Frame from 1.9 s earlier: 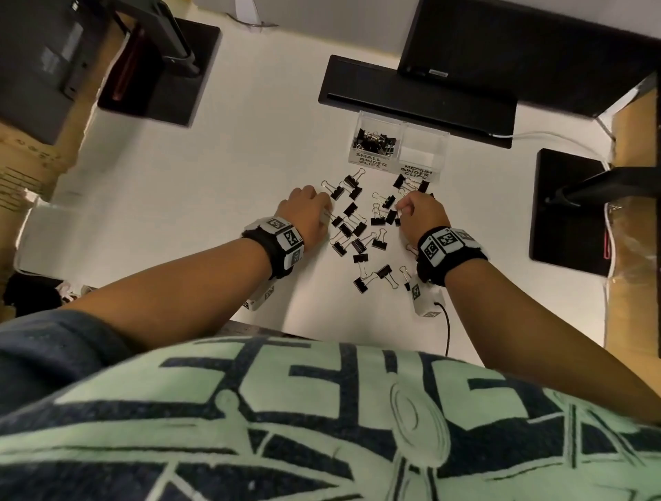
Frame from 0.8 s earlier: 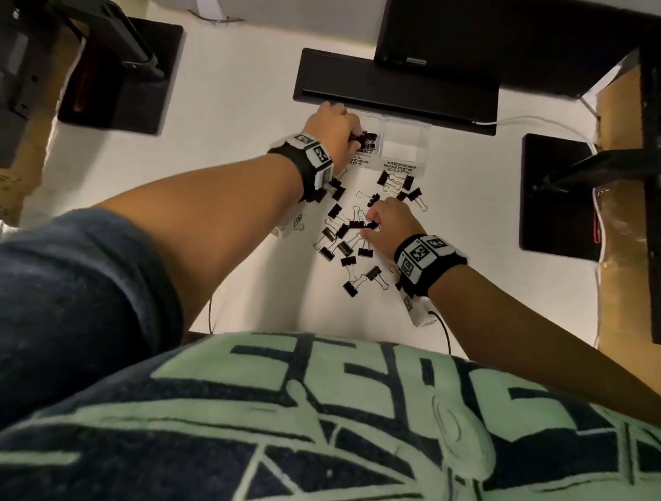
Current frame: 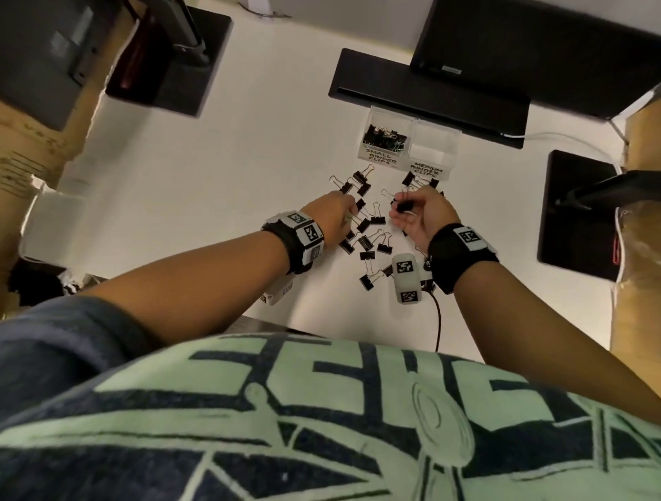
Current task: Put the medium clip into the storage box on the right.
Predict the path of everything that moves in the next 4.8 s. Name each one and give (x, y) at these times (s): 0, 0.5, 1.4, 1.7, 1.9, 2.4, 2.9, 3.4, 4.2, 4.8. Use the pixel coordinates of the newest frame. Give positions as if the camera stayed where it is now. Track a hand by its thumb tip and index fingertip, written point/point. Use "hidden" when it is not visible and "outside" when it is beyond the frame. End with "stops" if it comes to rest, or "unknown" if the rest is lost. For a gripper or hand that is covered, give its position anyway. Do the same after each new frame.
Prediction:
black binder clip: (389, 270) (389, 270) (389, 270) (389, 270) (389, 270) (389, 270) (389, 270) (389, 270) (397, 268) (446, 142)
black binder clip: (378, 220) (379, 220) (468, 159) (458, 136) (432, 144) hidden hidden hidden hidden hidden
black binder clip: (404, 206) (424, 191) (464, 162) (444, 158) (432, 155) stops
left hand: (346, 219)/(353, 212) (345, 228)/(346, 225) (350, 244)/(344, 231) (353, 225)/(350, 215) (363, 200)/(362, 194) (440, 128)/(441, 134) (433, 149)/(441, 143) (384, 286)/(373, 265) (351, 231)/(368, 225) (358, 246)/(377, 239)
right hand: (405, 198)/(396, 199) (376, 225)/(373, 212) (470, 149)/(464, 146) (445, 134)/(440, 131) (438, 143)/(431, 135) (426, 230)/(416, 230) (414, 279)/(410, 262) (412, 249)/(411, 238) (386, 273)/(394, 267) (451, 144)/(443, 135)

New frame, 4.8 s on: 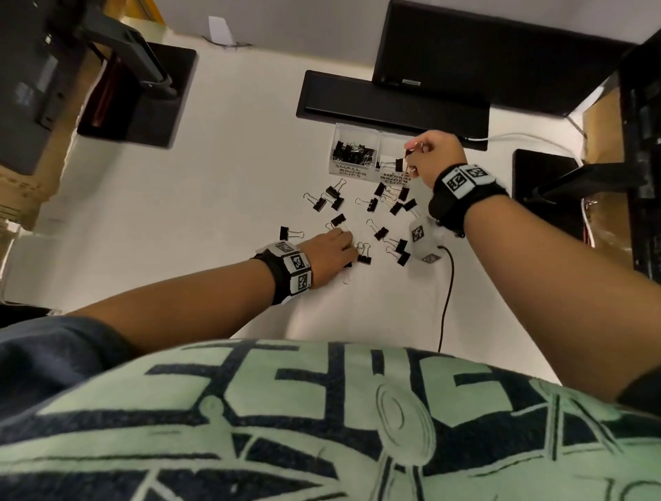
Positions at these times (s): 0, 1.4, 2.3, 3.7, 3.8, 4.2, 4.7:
black binder clip: (410, 205) (425, 206) (421, 152) hidden hidden hidden hidden
black binder clip: (401, 246) (401, 246) (401, 246) (409, 237) (420, 229) (421, 249) hidden
left hand: (336, 260)/(354, 251) (382, 187)/(388, 184) (335, 180)/(339, 189) (392, 203)/(402, 195) (386, 225)/(395, 214) (371, 234)/(375, 225) (357, 259)/(370, 253)
right hand: (414, 154)/(406, 146) (413, 209)/(413, 211) (403, 151)/(401, 150) (407, 239)/(404, 231) (417, 231)/(410, 230) (408, 253)/(408, 253) (398, 249)/(396, 248)

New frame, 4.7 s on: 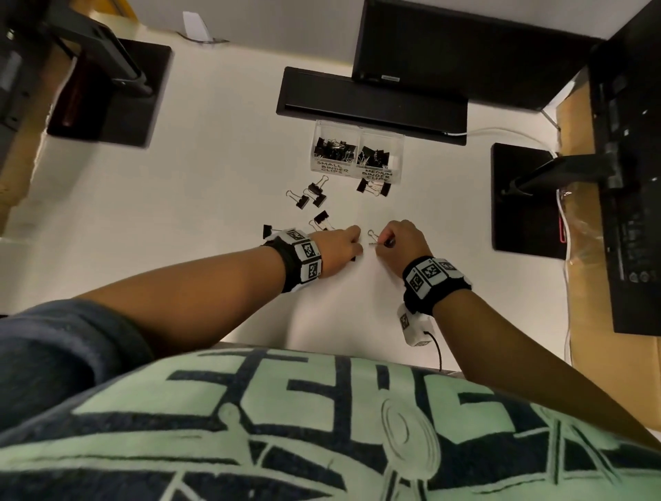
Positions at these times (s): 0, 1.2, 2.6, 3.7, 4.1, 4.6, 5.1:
black binder clip: (320, 200) (320, 200) (320, 200) (331, 195) (335, 193) hidden hidden
black binder clip: (362, 186) (362, 186) (359, 204) (374, 147) hidden hidden hidden
black binder clip: (353, 256) (385, 136) hidden hidden hidden hidden hidden
left hand: (341, 255)/(354, 248) (375, 138)/(390, 128) (313, 217)/(318, 215) (312, 215)/(323, 213) (328, 195)/(341, 189) (379, 146)/(389, 141) (328, 149)/(332, 141)
right hand: (382, 244)/(380, 244) (394, 203)/(382, 186) (362, 206)/(355, 202) (388, 169)/(374, 156) (394, 160)/(379, 155) (332, 264)/(322, 240) (337, 254)/(333, 250)

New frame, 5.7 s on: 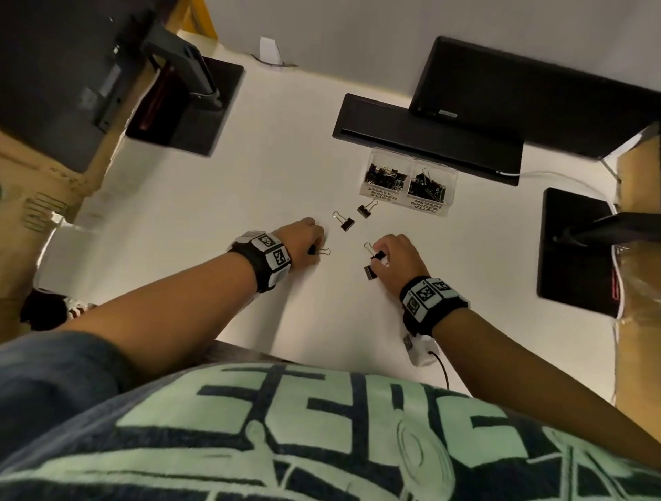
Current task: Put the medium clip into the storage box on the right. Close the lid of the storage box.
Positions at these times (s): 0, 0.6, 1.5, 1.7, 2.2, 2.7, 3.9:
black binder clip: (364, 211) (364, 211) (364, 211) (366, 212) (368, 211) (398, 170) hidden
black binder clip: (371, 272) (371, 272) (371, 272) (361, 273) (426, 224) (433, 170) hidden
black binder clip: (379, 255) (376, 271) hidden hidden hidden hidden hidden
left hand: (315, 254)/(316, 248) (347, 227)/(349, 221) (332, 188)/(347, 200) (360, 200)/(355, 204) (370, 213)/(361, 190) (410, 173)/(403, 162) (378, 139)/(383, 135)
right hand: (376, 259)/(377, 249) (379, 271)/(372, 264) (358, 259)/(362, 259) (351, 279)/(358, 265) (411, 232)/(412, 224) (434, 178)/(419, 176) (425, 178)/(423, 181)

